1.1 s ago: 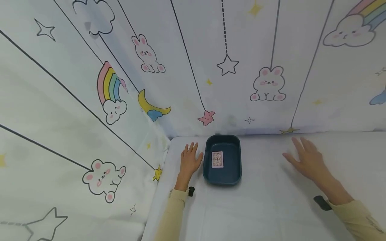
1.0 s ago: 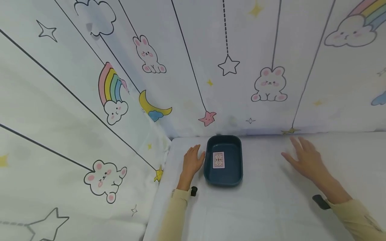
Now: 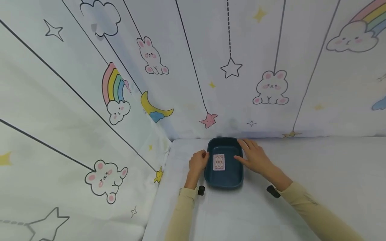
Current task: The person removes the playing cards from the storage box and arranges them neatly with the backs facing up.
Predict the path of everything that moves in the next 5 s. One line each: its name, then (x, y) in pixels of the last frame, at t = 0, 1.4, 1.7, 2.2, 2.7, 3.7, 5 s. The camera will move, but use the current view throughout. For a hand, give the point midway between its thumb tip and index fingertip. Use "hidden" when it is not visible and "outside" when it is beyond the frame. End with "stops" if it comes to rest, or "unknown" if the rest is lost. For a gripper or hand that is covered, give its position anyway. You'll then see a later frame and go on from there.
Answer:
red-backed playing card: (219, 162) (219, 162) (217, 162) (217, 160) (220, 158) (234, 156) (257, 162)
right hand: (238, 149) (220, 160) (221, 161) (220, 154) (224, 152) (238, 150) (260, 157)

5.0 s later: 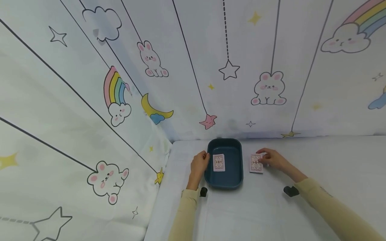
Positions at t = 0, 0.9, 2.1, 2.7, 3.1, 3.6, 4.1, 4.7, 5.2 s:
right hand: (259, 157) (260, 161) (252, 152) (230, 154) (219, 155) (218, 161) (221, 161) (223, 154) (227, 152)

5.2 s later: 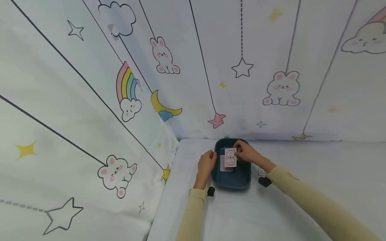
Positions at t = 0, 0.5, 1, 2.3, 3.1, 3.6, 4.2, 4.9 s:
red-backed playing card: (230, 157) (238, 157) (248, 157) (278, 166) (285, 168) (284, 168) stops
right hand: (236, 152) (243, 151) (253, 151) (282, 158) (288, 163) (287, 164) (286, 164) (270, 156)

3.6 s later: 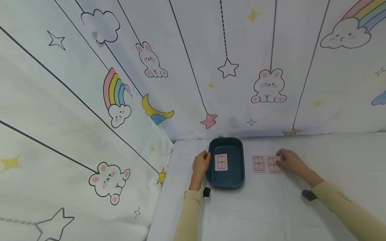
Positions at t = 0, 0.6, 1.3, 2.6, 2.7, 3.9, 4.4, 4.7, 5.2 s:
red-backed playing card: (221, 162) (221, 162) (221, 162) (221, 162) (221, 162) (219, 161) (220, 160) (220, 155) (230, 153)
right hand: (280, 159) (278, 159) (262, 153) (226, 156) (224, 156) (224, 158) (226, 151) (226, 150) (235, 147)

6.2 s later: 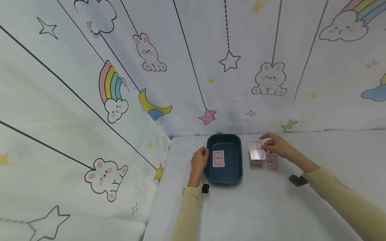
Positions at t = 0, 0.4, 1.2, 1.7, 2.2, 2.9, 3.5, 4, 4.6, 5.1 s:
red-backed playing card: (258, 150) (268, 152) (286, 160) (289, 162) stops
right hand: (262, 144) (273, 145) (291, 155) (293, 158) (294, 158) (294, 156) (276, 151) (263, 149) (239, 148) (224, 151)

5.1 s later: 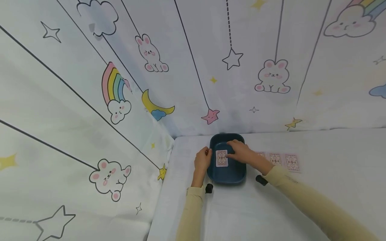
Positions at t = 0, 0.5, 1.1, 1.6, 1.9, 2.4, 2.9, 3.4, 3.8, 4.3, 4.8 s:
red-backed playing card: (222, 158) (222, 158) (222, 158) (221, 158) (222, 157) (223, 153) (226, 152) (237, 152) (248, 152) (258, 151) (269, 150)
right hand: (228, 150) (221, 152) (223, 156) (224, 154) (226, 148) (226, 148) (229, 146) (240, 147) (250, 147) (262, 146) (273, 144)

